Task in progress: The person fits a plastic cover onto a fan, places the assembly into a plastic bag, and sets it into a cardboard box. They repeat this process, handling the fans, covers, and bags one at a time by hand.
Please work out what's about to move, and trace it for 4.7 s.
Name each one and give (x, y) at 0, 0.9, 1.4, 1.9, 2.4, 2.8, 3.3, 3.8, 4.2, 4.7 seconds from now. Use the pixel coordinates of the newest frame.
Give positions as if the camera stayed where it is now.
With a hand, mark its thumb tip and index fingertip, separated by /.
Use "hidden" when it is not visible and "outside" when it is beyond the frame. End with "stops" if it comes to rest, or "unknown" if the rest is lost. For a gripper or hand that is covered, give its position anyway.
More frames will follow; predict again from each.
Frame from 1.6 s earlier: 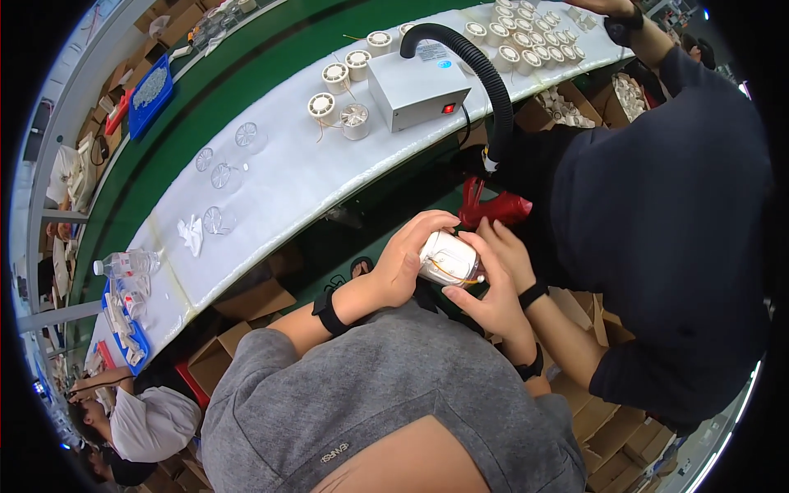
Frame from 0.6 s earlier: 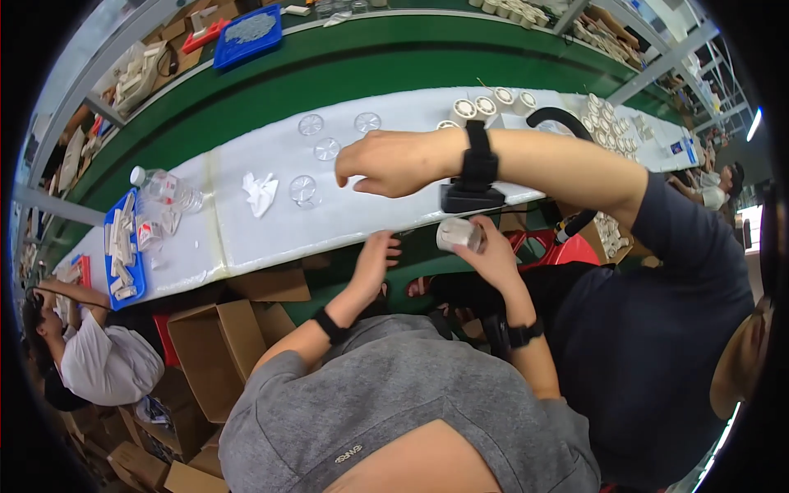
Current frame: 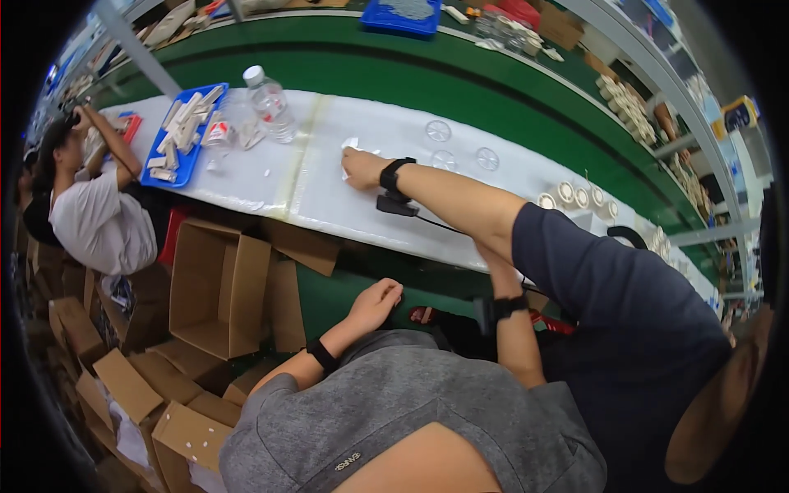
white fan with clear cover: (513, 263) (509, 212) stops
white cylindrical fan: (546, 202) (546, 202) (546, 202) (546, 202) (578, 202) (507, 239) (408, 241) (491, 299) (525, 329) (531, 337)
clear plastic cover: (487, 159) (487, 159) (487, 159) (487, 159) (487, 159) (487, 159) (484, 162) (540, 359) (521, 425) (523, 436)
left hand: (397, 287)/(398, 290) (379, 265)/(376, 263) (455, 177)/(443, 153) (504, 184)/(505, 189) (465, 207)/(468, 219) (496, 201)/(510, 214) (392, 216)/(419, 223) (500, 270)/(509, 286) (533, 316)/(537, 332) (541, 326)/(541, 339)
right hand: (345, 178)/(344, 169) (425, 262)/(425, 254) (474, 281)/(476, 271) (552, 212)/(563, 201) (558, 188)/(573, 190) (528, 217)/(508, 224) (484, 170)/(485, 147) (561, 348)/(542, 335) (531, 424)/(528, 414) (533, 436)/(531, 424)

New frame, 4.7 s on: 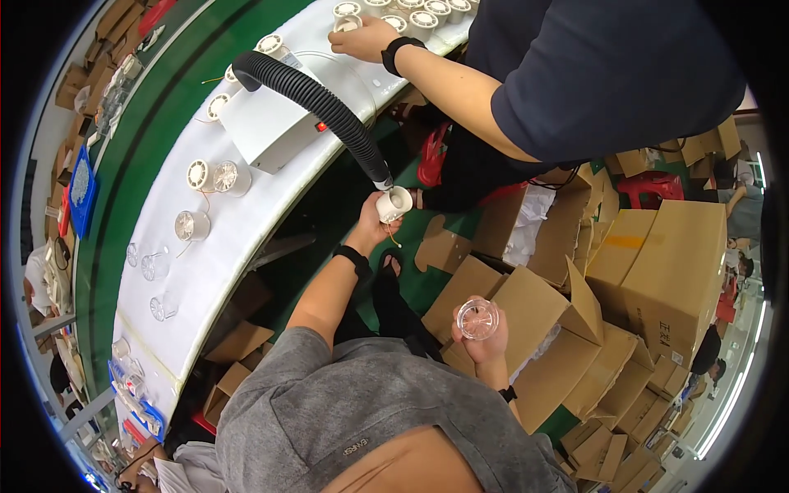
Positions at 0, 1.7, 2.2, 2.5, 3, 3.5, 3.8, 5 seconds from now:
white cylindrical fan: (393, 205) (308, 237) (337, 235) (327, 253) (333, 297) (340, 309) (346, 307) (360, 267)
clear plastic cover: (477, 319) (419, 265) (364, 298) (355, 282) (365, 309) (380, 313) (389, 305) (367, 268)
left hand: (382, 190)/(398, 199) (291, 237)/(308, 230) (337, 234)/(333, 222) (323, 251)/(324, 237) (329, 312)/(338, 276) (338, 335)/(349, 283) (344, 332)/(351, 270) (285, 251)/(354, 207)
right hand: (496, 302)/(472, 299) (436, 250)/(423, 247) (367, 299)/(373, 273) (354, 289)/(363, 255) (380, 299)/(367, 276) (402, 297)/(383, 281) (406, 295)/(384, 277) (379, 298)/(371, 234)

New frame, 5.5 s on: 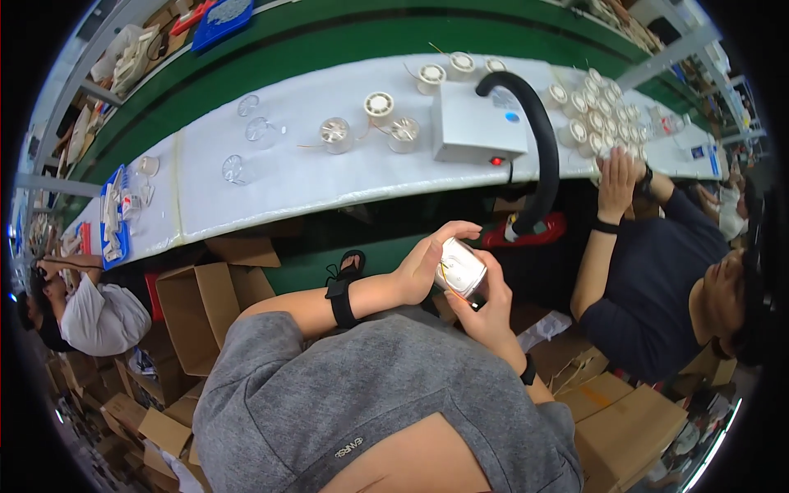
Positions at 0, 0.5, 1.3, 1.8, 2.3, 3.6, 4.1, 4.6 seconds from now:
white cylindrical fan: (457, 266) (382, 65) (366, 82) stops
white cylindrical fan: (378, 107) (378, 107) (374, 104) (362, 214) (434, 236) (404, 276) (281, 275) (295, 259)
clear plastic cover: (462, 270) (382, 65) (366, 82) stops
clear plastic cover: (249, 107) (249, 107) (249, 107) (249, 107) (249, 107) (249, 107) (254, 108) (315, 159)
left hand: (427, 235)/(474, 229) (260, 179)/(281, 176) (291, 173)/(310, 176) (350, 181)/(376, 193) (429, 211)/(446, 232) (400, 253)/(404, 252) (259, 269)/(277, 264) (278, 241)/(294, 245)
right hand: (444, 293)/(471, 249) (376, 76)/(401, 53) (386, 105)/(403, 87) (349, 224)/(382, 181) (453, 280)/(477, 269) (463, 260)/(460, 262) (244, 117)/(259, 91) (352, 156)/(333, 131)

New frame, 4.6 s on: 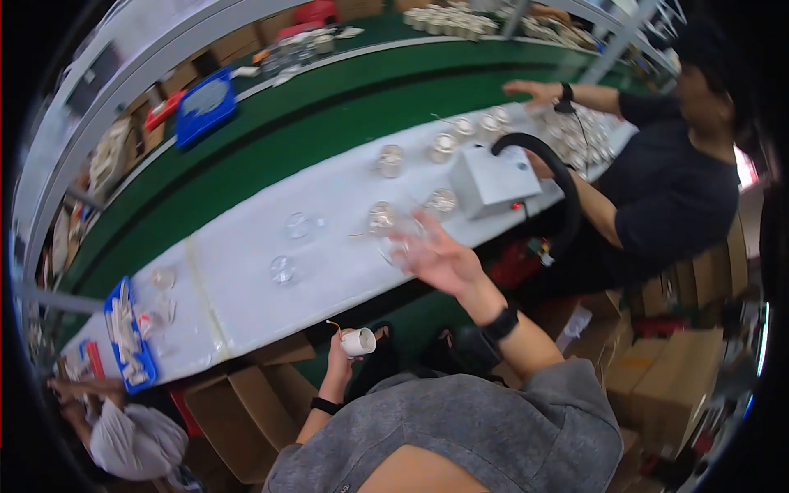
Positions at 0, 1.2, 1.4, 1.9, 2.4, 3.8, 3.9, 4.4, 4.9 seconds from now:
white cylindrical fan: (357, 343) (450, 326) (475, 312) (502, 312) (515, 323) (452, 242) (429, 232) (390, 211) (406, 210)
clear plastic cover: (403, 244) (514, 280) (530, 307) (530, 325) (513, 324) (454, 240) (432, 230) (394, 211) (408, 211)
left hand: (337, 329)/(353, 330) (435, 308)/(449, 316) (464, 298)/(465, 297) (490, 303)/(489, 292) (490, 303)/(497, 298) (356, 286)/(366, 278) (340, 286)/(349, 282) (332, 300)/(342, 301) (335, 289)/(345, 291)
right hand: (445, 235)/(412, 215) (525, 273)/(518, 269) (540, 299)/(532, 292) (517, 337)/(536, 308) (506, 346)/(519, 309) (454, 249)/(456, 222) (440, 233)/(442, 204) (404, 220)/(410, 191) (415, 226)/(421, 195)

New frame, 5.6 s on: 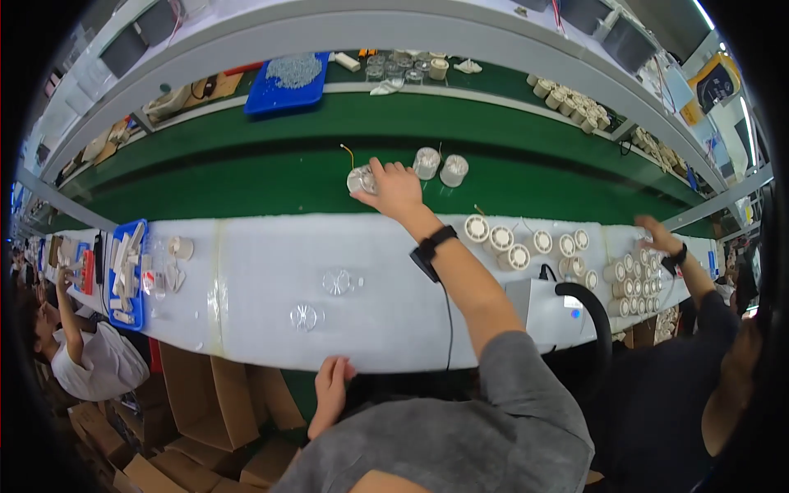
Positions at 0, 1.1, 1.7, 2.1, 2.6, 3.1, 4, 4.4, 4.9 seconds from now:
white cylindrical fan: (362, 182) (315, 191) stops
white cylindrical fan: (476, 229) (403, 304) (309, 361) (380, 371) (487, 382) (502, 383) (386, 399) (421, 397) (479, 410)
clear plastic cover: (362, 182) (315, 191) stops
clear plastic cover: (338, 282) (338, 282) (342, 274) (459, 401) (479, 471) (498, 480) (518, 386) (512, 385) (500, 443)
left hand: (340, 361)/(347, 362) (343, 337)/(367, 339) (282, 357)/(312, 357) (364, 352)/(388, 368) (490, 371)/(497, 387) (508, 374)/(512, 386) (383, 386)/(393, 394) (416, 390)/(421, 389) (481, 416)/(485, 401)
right hand: (360, 198)/(375, 164) (414, 290)/(388, 286) (341, 288)/(337, 259) (485, 391)/(454, 392) (499, 474)/(484, 465) (516, 480)/(504, 473) (531, 385)/(518, 383) (528, 384)/(515, 385) (509, 444)/(508, 431)

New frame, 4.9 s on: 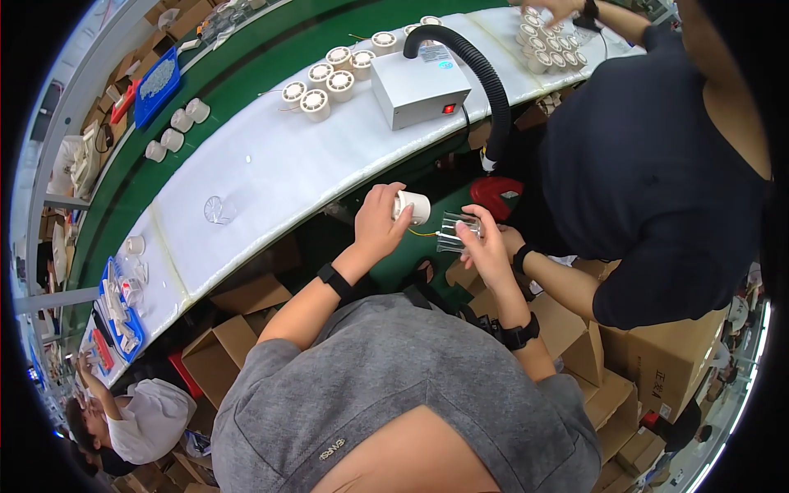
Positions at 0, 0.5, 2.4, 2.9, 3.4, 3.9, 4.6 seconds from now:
white cylindrical fan: (411, 207) (381, 220) (384, 243) (391, 234) (393, 228) (345, 218) (199, 128)
clear plastic cover: (459, 233) (416, 232) (386, 244) (391, 235) (392, 229) (343, 218) (198, 128)
left hand: (407, 206)/(401, 188) (371, 215)/(373, 199) (326, 215)/(392, 201) (334, 205)/(399, 195) (334, 210)/(402, 189) (291, 204)/(347, 170) (225, 304)/(233, 295)
right hand: (462, 224)/(459, 215) (428, 222)/(424, 213) (398, 274)/(393, 218) (401, 264)/(398, 205) (404, 260)/(401, 201) (353, 240)/(350, 188) (199, 131)/(195, 109)

